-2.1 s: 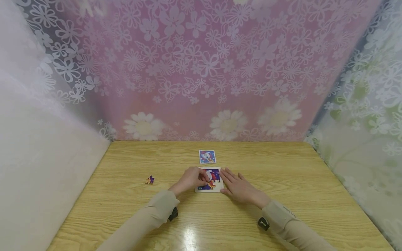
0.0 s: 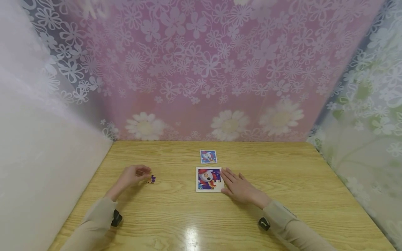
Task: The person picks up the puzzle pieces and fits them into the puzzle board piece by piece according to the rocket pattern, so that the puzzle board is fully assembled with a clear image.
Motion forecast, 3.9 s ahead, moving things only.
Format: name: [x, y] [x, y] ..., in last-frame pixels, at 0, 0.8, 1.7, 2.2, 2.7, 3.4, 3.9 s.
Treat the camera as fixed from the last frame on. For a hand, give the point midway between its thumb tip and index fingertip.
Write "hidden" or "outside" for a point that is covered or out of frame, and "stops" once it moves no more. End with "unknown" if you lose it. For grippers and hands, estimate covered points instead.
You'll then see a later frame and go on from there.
purple and orange puzzle piece: [151, 179] [150, 180] [172, 169] [197, 168] [217, 181] [217, 184] [217, 185]
left hand: [155, 173] [155, 176] [176, 164] [201, 163] [222, 175] [223, 179] [222, 181]

